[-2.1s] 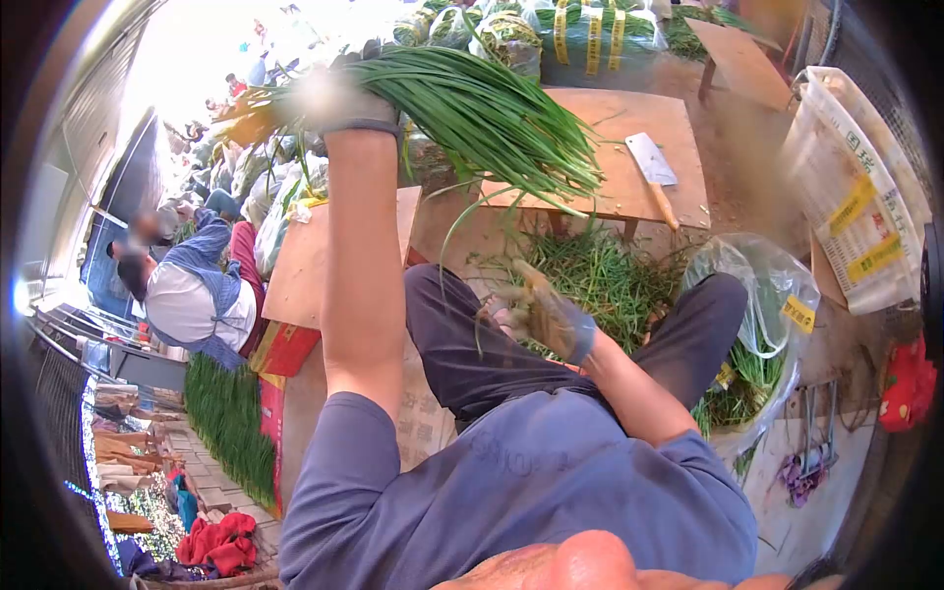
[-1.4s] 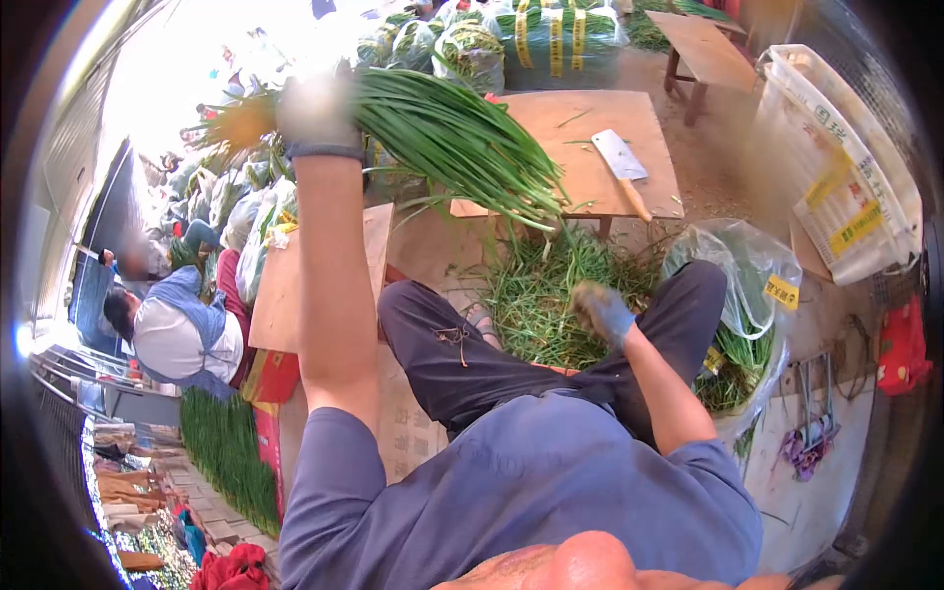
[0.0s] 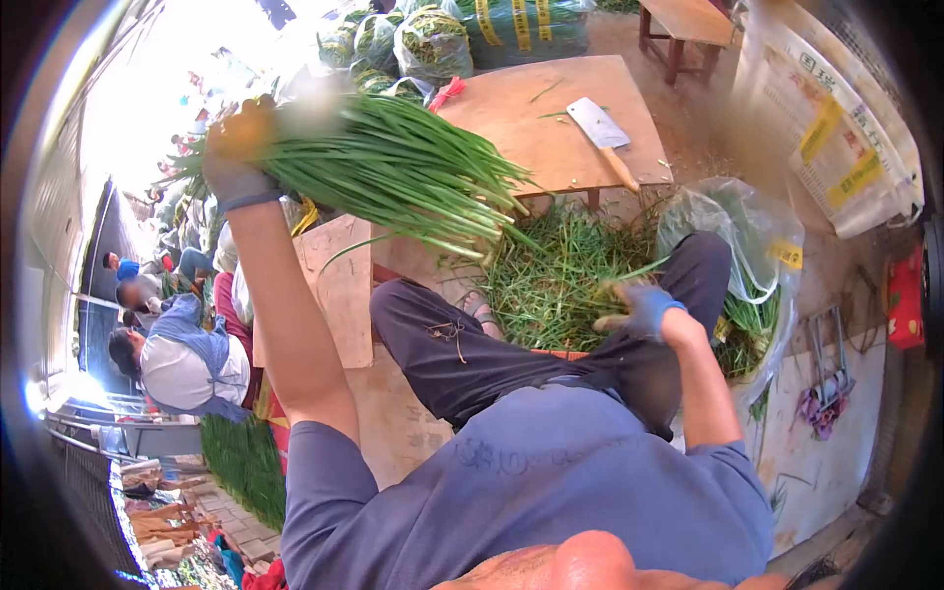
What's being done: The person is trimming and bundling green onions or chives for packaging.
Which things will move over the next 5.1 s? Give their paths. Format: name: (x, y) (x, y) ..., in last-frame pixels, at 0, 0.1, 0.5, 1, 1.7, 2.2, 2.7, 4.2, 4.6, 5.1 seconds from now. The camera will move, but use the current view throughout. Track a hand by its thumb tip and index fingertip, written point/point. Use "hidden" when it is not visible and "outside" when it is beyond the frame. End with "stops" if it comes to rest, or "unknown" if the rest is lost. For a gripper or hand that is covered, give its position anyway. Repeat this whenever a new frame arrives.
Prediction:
bunch of green chives: (372, 162) (377, 160) (402, 189) (374, 169) (375, 183) (377, 185) (348, 182) (369, 179) (367, 187) (316, 208)
left hand: (232, 124)/(257, 107) (220, 119)/(241, 97) (238, 113)/(258, 105) (213, 119)/(230, 105) (215, 123)/(230, 112) (206, 130)/(214, 141) (190, 138)/(200, 145) (217, 134)/(228, 122) (225, 127)/(234, 118) (149, 159)/(161, 182)
right hand: (605, 328)/(609, 277) (570, 295)/(590, 211) (537, 235)/(530, 215) (563, 341)/(572, 316) (517, 244)/(511, 228) (542, 205)/(525, 205) (553, 292)/(552, 291) (562, 321)/(564, 308) (459, 229)/(459, 210) (582, 258)/(576, 254)

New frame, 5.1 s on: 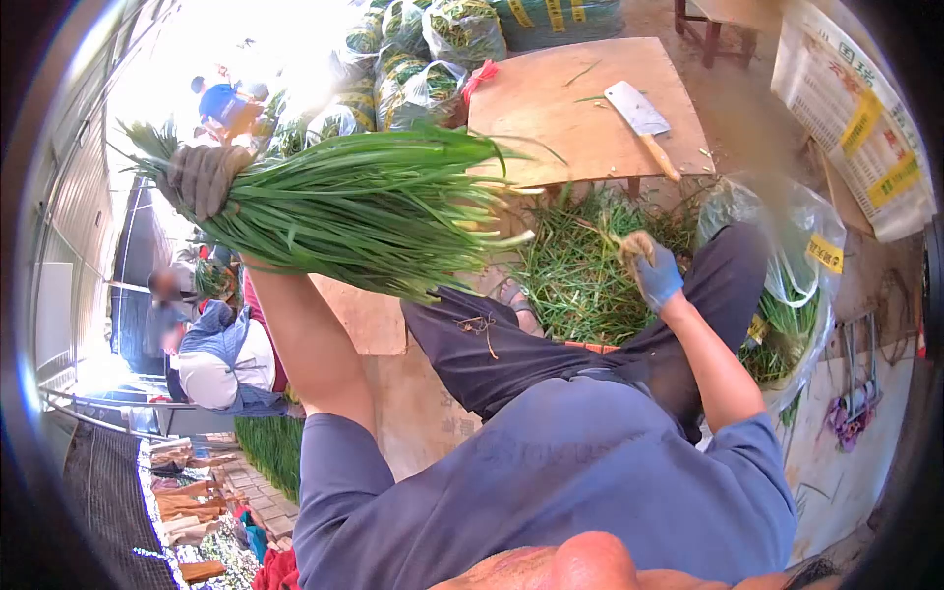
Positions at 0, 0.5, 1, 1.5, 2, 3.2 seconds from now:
bunch of green chives: (336, 206) (333, 220) (314, 226) (320, 232) (318, 237) (353, 205)
left hand: (159, 171)/(173, 191) (142, 172)/(149, 193) (128, 196)/(141, 211) (124, 199)/(140, 209) (128, 208)/(143, 219) (194, 150)/(200, 152)
right hand: (620, 253)/(614, 248) (528, 239)/(535, 194) (618, 287)/(616, 284) (493, 246)/(502, 199) (571, 178)/(563, 173) (577, 299)/(571, 264)

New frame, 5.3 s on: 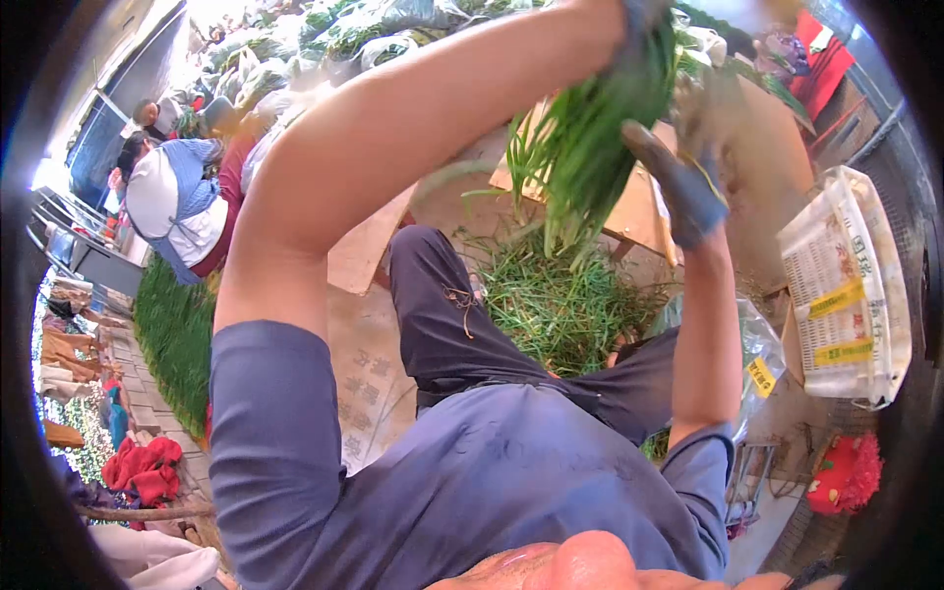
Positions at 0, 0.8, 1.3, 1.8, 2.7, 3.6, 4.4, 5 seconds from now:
bunch of green chives: (597, 125) (716, 203) (723, 223) (733, 239) (728, 247) (709, 246) (718, 238) (720, 240)
left hand: outside (606, 251)/(596, 243) (653, 231)/(648, 239) (516, 222)/(517, 228) (565, 324)/(554, 319) (621, 258)/(634, 251) (615, 263)/(619, 237) (624, 254)/(626, 231)
right hand: (630, 128)/(694, 82) (801, 168)/(775, 153) (794, 189)/(788, 164) (816, 218)/(797, 203) (822, 235)/(802, 214) (799, 216)/(790, 190) (816, 209)/(807, 185) (809, 219)/(792, 192)

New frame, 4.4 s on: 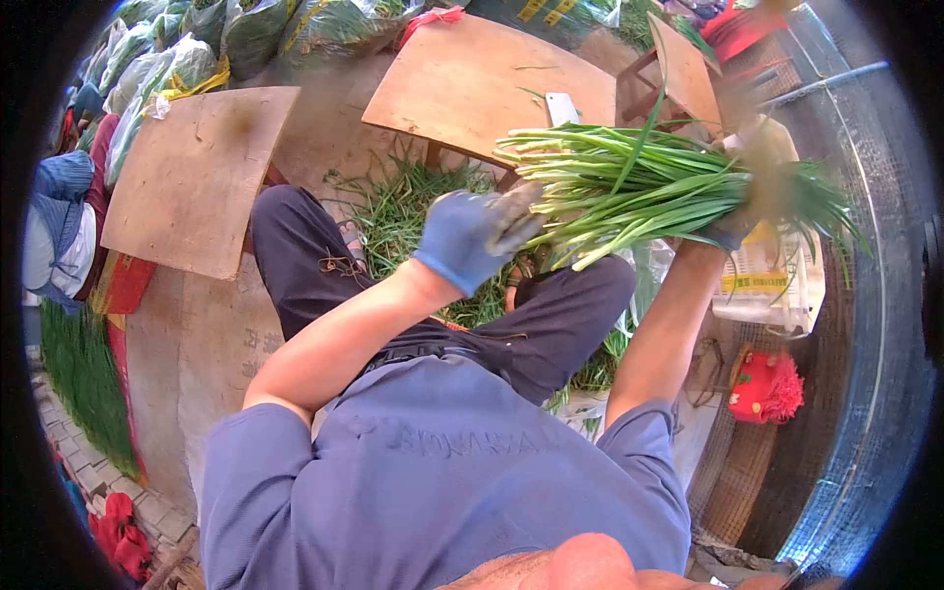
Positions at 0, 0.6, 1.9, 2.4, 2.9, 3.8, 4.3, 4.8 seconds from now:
bunch of green chives: (649, 184) (648, 184) (685, 209) (660, 204) (644, 198) (632, 203) (602, 202) (610, 204)
left hand: (532, 218)/(536, 186) (538, 204)/(541, 177) (379, 261)/(384, 249) (572, 246)/(586, 226) (585, 222)/(587, 204) (591, 230)/(599, 212) (518, 222)/(511, 220) (571, 232)/(566, 225)
right hand: (770, 174)/(759, 145) (752, 176)/(736, 146) (775, 211)/(757, 185) (763, 195)/(743, 175) (760, 188)/(733, 166) (729, 191)/(708, 161) (701, 189)/(681, 162) (708, 188)/(693, 158)

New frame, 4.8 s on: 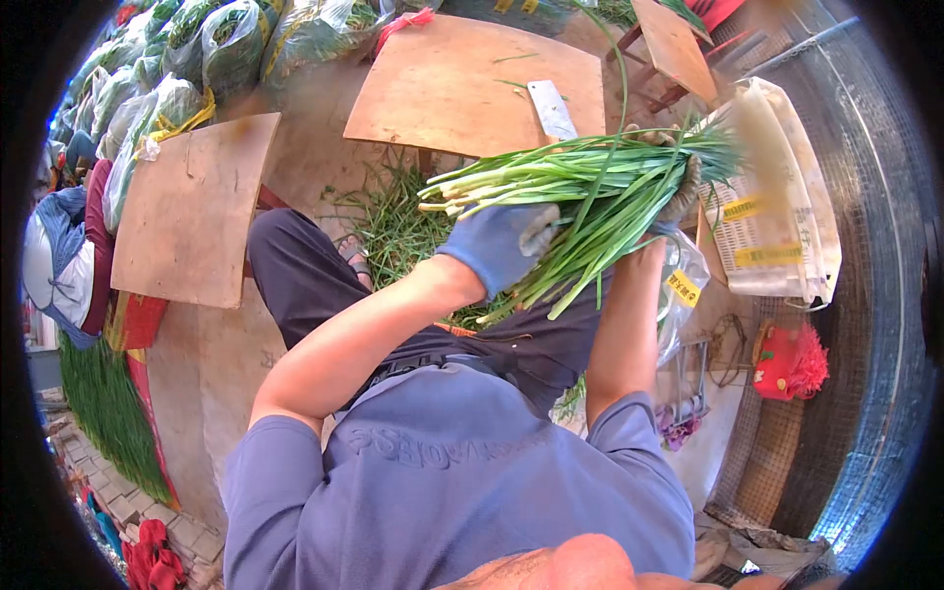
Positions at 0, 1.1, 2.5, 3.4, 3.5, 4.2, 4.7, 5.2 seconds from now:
bunch of green chives: (593, 192) (590, 211) (542, 184) (458, 91) (458, 91) (458, 91) (458, 91) (456, 75)
left hand: (550, 228)/(545, 221) (390, 248)/(392, 227) (422, 130)/(429, 130) (426, 99)/(403, 84) (407, 98)/(386, 84) (412, 93)/(402, 87) (426, 102)/(412, 83) (458, 105)/(430, 83)
right hand: (699, 162)/(678, 131) (685, 161)/(665, 143) (597, 110)/(570, 104) (516, 58)/(519, 62) (542, 79)/(553, 78) (409, 257)/(398, 245) (403, 199)/(400, 200) (458, 134)/(485, 121)

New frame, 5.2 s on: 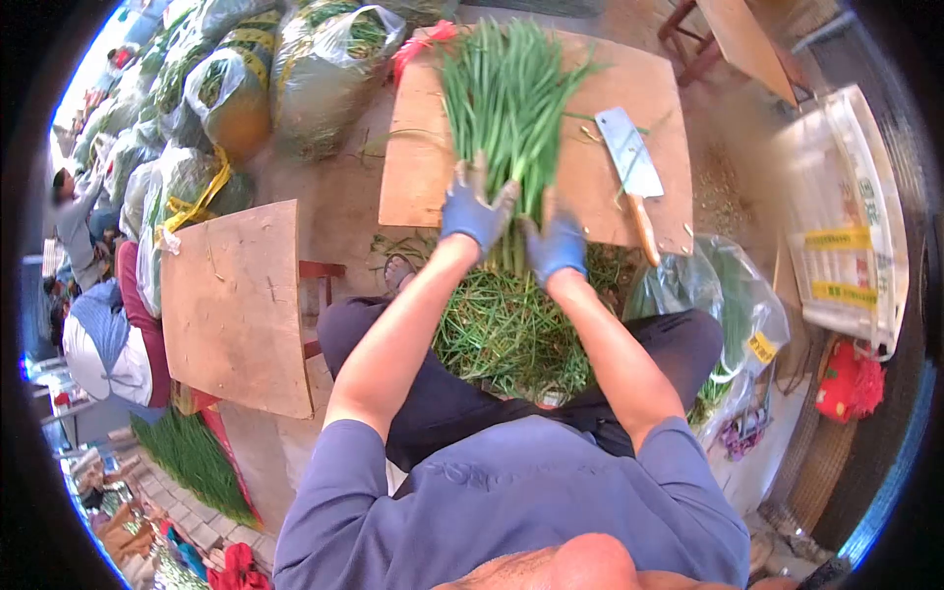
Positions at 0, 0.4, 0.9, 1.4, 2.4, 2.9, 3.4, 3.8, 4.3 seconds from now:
bunch of green chives: (506, 133) (500, 124) (466, 129) (501, 140) (515, 143) stops
left hand: (517, 187)/(474, 151) (521, 202)/(493, 158) (511, 207)/(493, 170) (500, 176)/(509, 154) (405, 153)/(406, 144) (493, 168)/(501, 141) (523, 187)/(527, 163) (525, 191)/(524, 153) (510, 173)/(494, 129)
right hand: (521, 219)/(553, 190) (431, 96)/(432, 84) (416, 83)/(424, 78) (552, 144)/(539, 140) (541, 279)/(547, 256) (503, 257)/(499, 243) (563, 390)/(559, 377) (586, 256)/(598, 225) (632, 138)/(621, 144)

